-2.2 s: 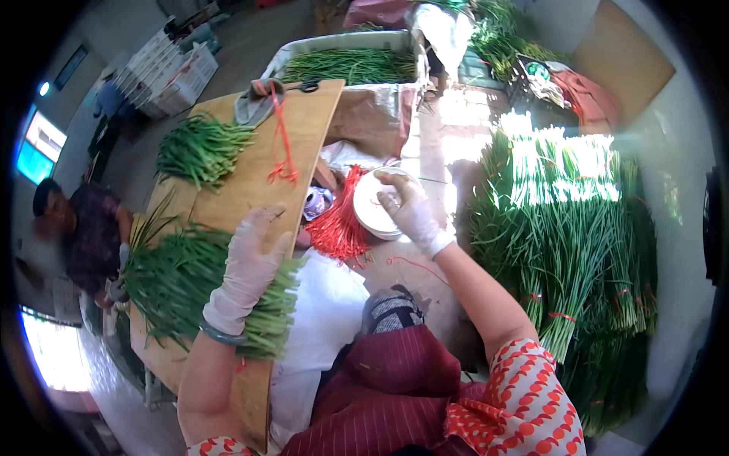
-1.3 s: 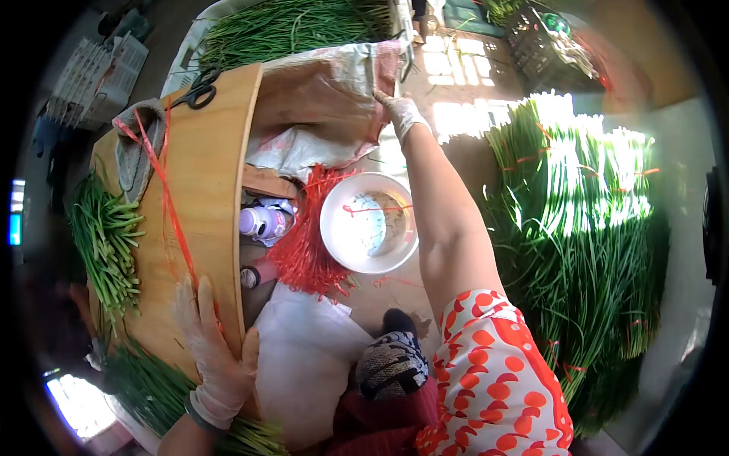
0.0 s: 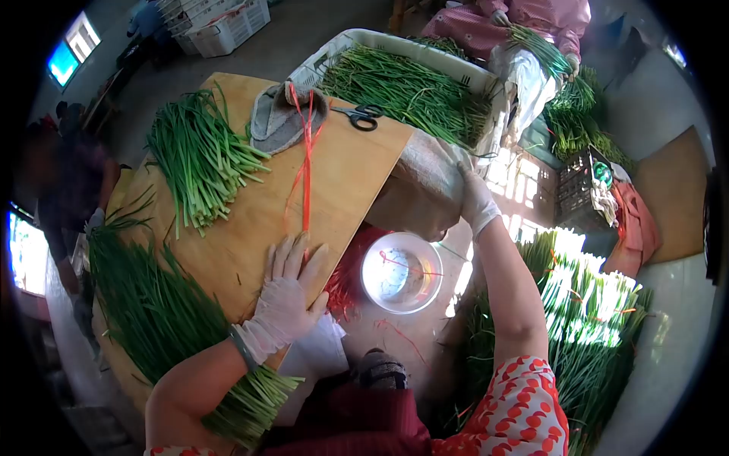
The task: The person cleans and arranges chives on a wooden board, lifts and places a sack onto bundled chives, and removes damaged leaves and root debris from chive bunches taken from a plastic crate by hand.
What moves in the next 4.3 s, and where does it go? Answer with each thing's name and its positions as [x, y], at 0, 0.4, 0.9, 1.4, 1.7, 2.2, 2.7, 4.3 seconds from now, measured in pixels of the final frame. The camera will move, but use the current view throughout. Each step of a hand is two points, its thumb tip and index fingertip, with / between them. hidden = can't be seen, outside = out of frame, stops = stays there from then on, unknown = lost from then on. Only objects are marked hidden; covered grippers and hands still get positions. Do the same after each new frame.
woven sack with red print: [424, 182] [433, 172] [521, 145] [639, 269] [668, 368] [610, 427] hidden [639, 400]
left hand: [322, 296]/[321, 247] [323, 297]/[322, 248] [320, 296]/[318, 250] [336, 319]/[332, 267] [487, 428]/[498, 374] [590, 438]/[604, 394] unknown
right hand: [439, 180]/[435, 165] [472, 130]/[463, 136] [648, 44]/[628, 29] unknown

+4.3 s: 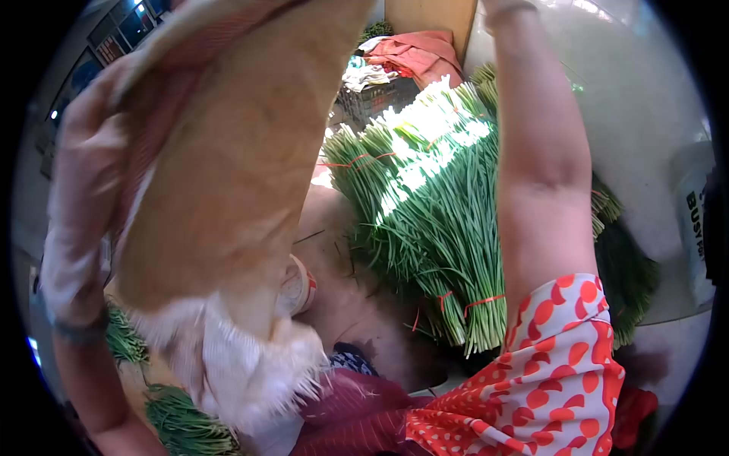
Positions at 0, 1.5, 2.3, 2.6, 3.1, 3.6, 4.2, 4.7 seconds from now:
woven sack with red print: [228, 194] [422, 144] [397, 170] stops
white woven plastic sheet: [271, 435] [271, 435] [271, 435] [271, 435] outside outside outside outside
left hand: [163, 104]/[189, 61] [378, 213]/[377, 200] outside outside outside outside outside outside
right hand: outside [539, 151]/[548, 154] [243, 417]/[240, 412] [277, 422]/[280, 416] [280, 404]/[282, 407] [242, 429]/[238, 424] outside outside

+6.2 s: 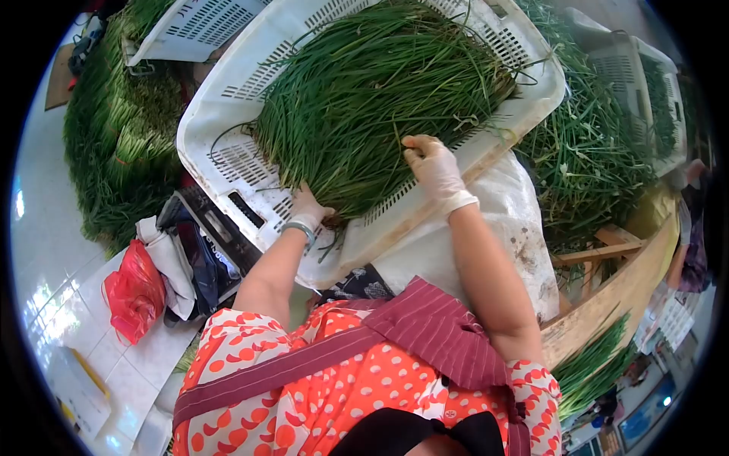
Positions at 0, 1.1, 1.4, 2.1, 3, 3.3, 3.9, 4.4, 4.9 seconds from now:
bunch of green chives: [336, 171] [355, 172] [344, 168] [331, 163] [363, 171] [355, 173] [326, 211] [500, 125] [625, 283]
left hand: [331, 212]/[298, 181] [350, 218]/[324, 190] [326, 206]/[317, 189] [324, 178]/[330, 188] [347, 191]/[356, 194] [352, 208]/[365, 203] [309, 175]/[317, 167] [360, 190]/[364, 167] [631, 265]/[618, 266]
right hand: [406, 146]/[406, 132] [405, 149]/[405, 146] [406, 149]/[406, 144] [323, 186]/[327, 209] [356, 186]/[352, 192] [333, 200]/[335, 202] [313, 247]/[316, 251] [537, 298]/[491, 240] [604, 316]/[599, 302]

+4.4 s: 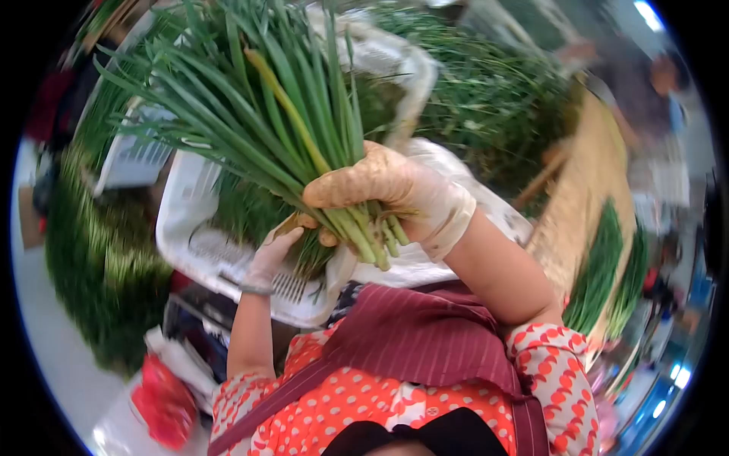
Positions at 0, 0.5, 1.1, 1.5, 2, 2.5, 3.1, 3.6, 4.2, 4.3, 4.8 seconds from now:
white woven plastic sheet: [456, 211] [456, 211] [456, 211] [456, 211] [456, 211] [456, 211] [456, 211] [456, 211] [424, 210] [421, 209] [434, 229]
bunch of green chives: [279, 125] [580, 180] [554, 178] [623, 182] [622, 200] [647, 192] [537, 78] [438, 3] [410, 65] [409, 68] [401, 61]
left hand: [299, 232]/[299, 215] [558, 154]/[556, 168] [557, 167]/[553, 174] [632, 192]/[632, 171] [617, 229]/[621, 196] [660, 202]/[662, 191] [590, 8]/[595, 11] outside outside outside outside
right hand: [320, 189]/[296, 182] [568, 216]/[556, 208] [561, 185]/[545, 183] [621, 185]/[631, 166] [609, 208]/[617, 182] [640, 211]/[660, 194] [544, 170]/[538, 152] [568, 179]/[562, 173] [493, 279]/[492, 277] [486, 281]/[485, 278] [514, 311]/[512, 306]

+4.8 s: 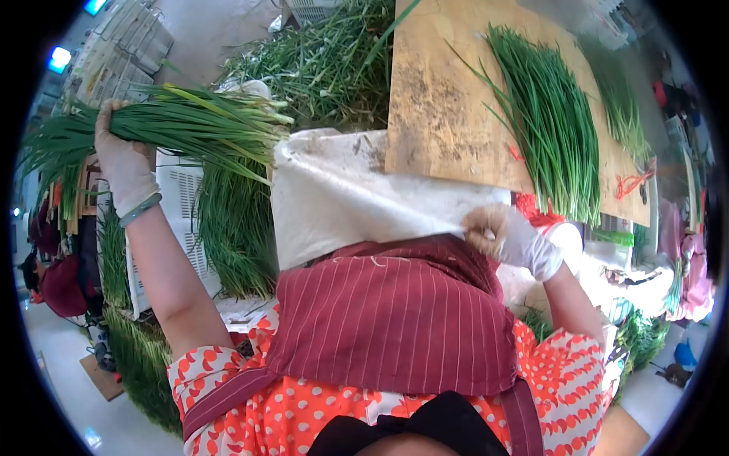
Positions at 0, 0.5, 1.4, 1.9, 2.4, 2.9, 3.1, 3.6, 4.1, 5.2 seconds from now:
white woven plastic sheet: [359, 199] [334, 188] [341, 196] stops
bunch of green chives: [171, 125] [197, 79] outside outside [195, 36] [230, 34] [236, 45] [236, 48] [218, 54] [212, 61]
left hand: [109, 106]/[113, 104] [152, 52]/[155, 53] outside outside [117, 45]/[126, 36] [159, 52]/[168, 42] [178, 50]/[186, 40] [162, 61]/[161, 46] [148, 80]/[142, 69] [143, 88]/[137, 90]
right hand: [470, 234]/[467, 229] [381, 206]/[377, 202] [398, 3]/outside [385, 43]/outside [409, 117]/[435, 75] outside outside outside outside [289, 10]/outside

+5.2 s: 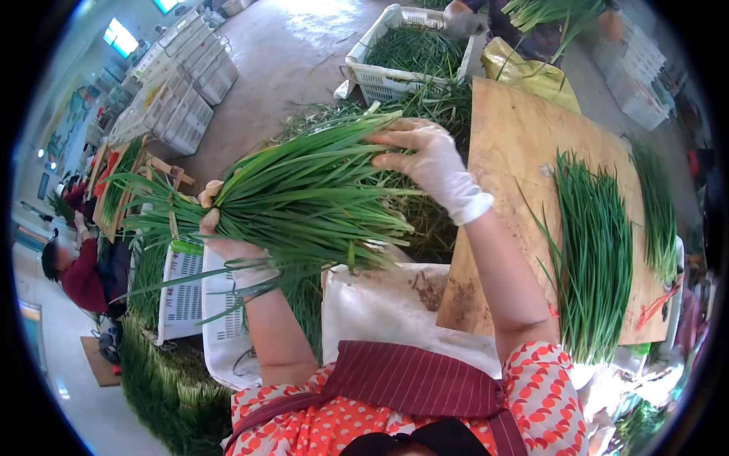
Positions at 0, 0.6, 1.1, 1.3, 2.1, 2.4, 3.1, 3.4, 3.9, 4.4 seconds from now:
bunch of green chives: [290, 196] [281, 209] [288, 215] [288, 216] [273, 220] [247, 240] [264, 244] [260, 245] [252, 247] [249, 252]
left hand: [214, 211]/[206, 205] [207, 229]/[197, 218] [217, 229]/[206, 217] [225, 227]/[219, 220] [188, 236]/[185, 228] [170, 260]/[168, 255] [197, 252]/[196, 243] [187, 250]/[187, 241] [178, 260]/[177, 255] [186, 263]/[187, 258]
right hand: [379, 164]/[376, 137] [444, 132]/[442, 127] [394, 124]/[385, 125] [438, 114]/[428, 112] [393, 174]/[384, 169] [452, 153]/[461, 129] [404, 188]/[400, 203] [499, 136]/[489, 141] [355, 186]/[351, 181] [399, 148]/[397, 155]

